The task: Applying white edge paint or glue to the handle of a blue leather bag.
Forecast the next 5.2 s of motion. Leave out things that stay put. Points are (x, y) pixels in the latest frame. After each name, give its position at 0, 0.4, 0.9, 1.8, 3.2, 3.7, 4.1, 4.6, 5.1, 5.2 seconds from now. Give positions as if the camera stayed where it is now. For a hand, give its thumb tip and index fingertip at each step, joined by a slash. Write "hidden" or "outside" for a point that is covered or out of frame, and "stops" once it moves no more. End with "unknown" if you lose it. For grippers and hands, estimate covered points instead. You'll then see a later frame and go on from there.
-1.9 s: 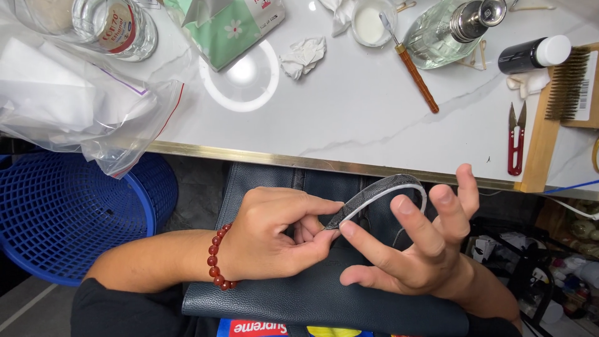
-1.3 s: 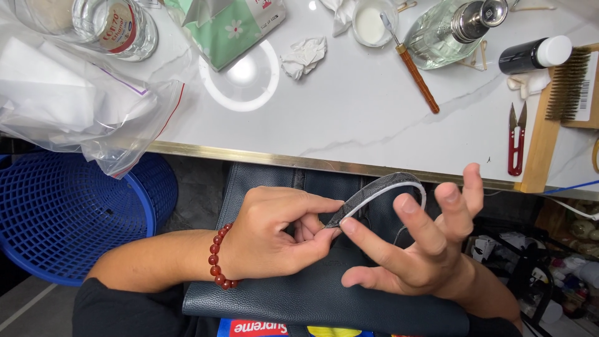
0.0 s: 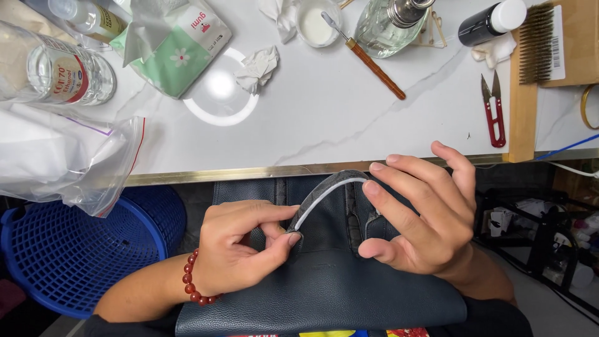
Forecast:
blue leather bag: (320, 265) (328, 262) (327, 263) (324, 264) (326, 264) (327, 254) (324, 252) stops
cotton swab: (427, 45) (427, 45) (427, 45) (427, 45) (427, 45) (427, 45) (407, 47) (427, 163) (396, 205) (395, 202)
left hand: (294, 235)/(296, 208) (296, 233)/(299, 202) (297, 234)/(303, 206) (295, 236)/(300, 205) (297, 232)/(302, 204) (289, 213)/(294, 191) (289, 211)/(293, 190) (286, 207)/(293, 187) (290, 220)/(297, 196) (291, 221)/(297, 198)
right hand: (359, 251)/(366, 184) (389, 182)/(379, 165) (393, 198)/(380, 175) (392, 208)/(375, 176) (387, 196)/(374, 168) (458, 65)/(462, 50) (412, 56)/(416, 50) (427, 150)/(430, 145) (399, 205)/(403, 194) (398, 200)/(402, 191)

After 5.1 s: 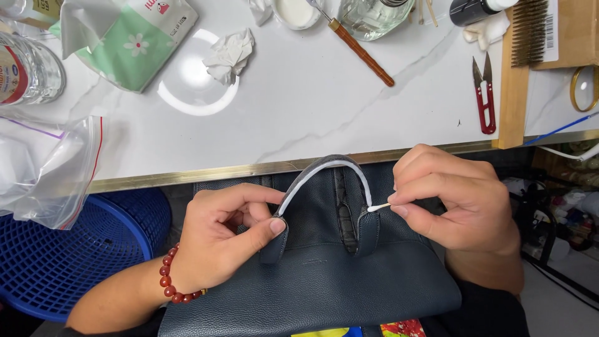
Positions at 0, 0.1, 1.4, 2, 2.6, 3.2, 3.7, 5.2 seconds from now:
cotton swab: (390, 204) (389, 201) (391, 191) (390, 196) (396, 199) (427, 179) (377, 180) (393, 203)
left hand: (279, 225)/(285, 199) (279, 227)/(285, 201) (281, 233)/(287, 204) (283, 232)/(287, 204) (282, 231)/(287, 204) (281, 232)/(286, 205) (282, 234)/(287, 205) (280, 232)/(284, 212)
right hand: (393, 205)/(398, 196) (392, 201)/(396, 192) (396, 190)/(399, 183) (396, 191)/(400, 184) (401, 196)/(406, 189) (419, 180)/(419, 175) (377, 203)/(364, 175) (404, 194)/(407, 191)

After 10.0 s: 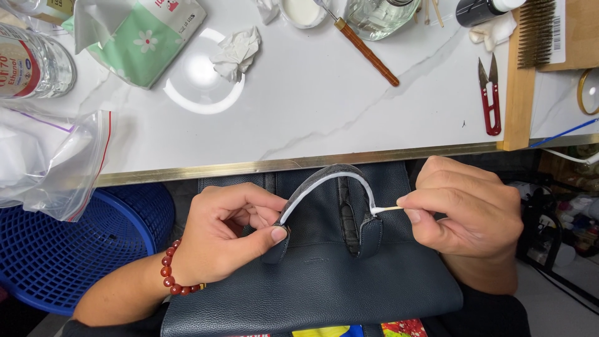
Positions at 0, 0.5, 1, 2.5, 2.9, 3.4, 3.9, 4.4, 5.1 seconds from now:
cotton swab: (394, 208) (393, 200) (392, 204) (391, 198) (391, 203) (394, 214) (392, 202) (391, 200) (399, 193)
right hand: (403, 196)/(406, 195) (400, 188)/(406, 188) (401, 195)/(407, 193) (406, 191)/(407, 191) (402, 198)/(411, 198) (407, 212)/(413, 211) (402, 198)/(403, 187) (401, 196)/(404, 188) (408, 186)/(413, 179)

